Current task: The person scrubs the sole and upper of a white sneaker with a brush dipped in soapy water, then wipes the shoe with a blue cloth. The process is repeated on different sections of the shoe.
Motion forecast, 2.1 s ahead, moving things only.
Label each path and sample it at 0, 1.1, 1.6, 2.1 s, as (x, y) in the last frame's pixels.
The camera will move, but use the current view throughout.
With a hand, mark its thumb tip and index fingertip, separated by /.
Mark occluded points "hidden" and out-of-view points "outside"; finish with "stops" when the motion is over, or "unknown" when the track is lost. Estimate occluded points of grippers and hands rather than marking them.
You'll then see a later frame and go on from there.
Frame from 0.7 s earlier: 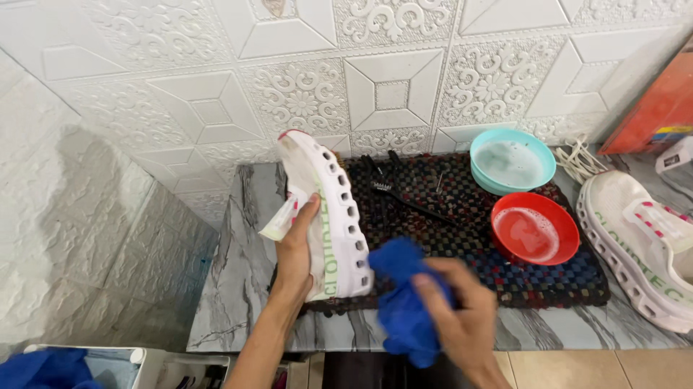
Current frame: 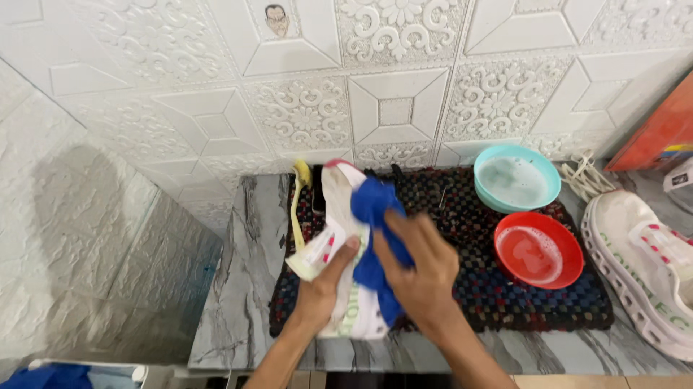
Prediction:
white sneaker with green lettering: (349, 254) (356, 263) (325, 248) (333, 239)
blue cloth: (379, 240) (372, 199) (379, 312) (436, 257)
left hand: (357, 250)/(368, 247) (361, 266)/(372, 254) (321, 244)/(328, 225) (330, 231)/(335, 211)
right hand: (379, 234)/(386, 223) (357, 178)/(355, 162) (386, 325)/(386, 311) (468, 252)/(465, 231)

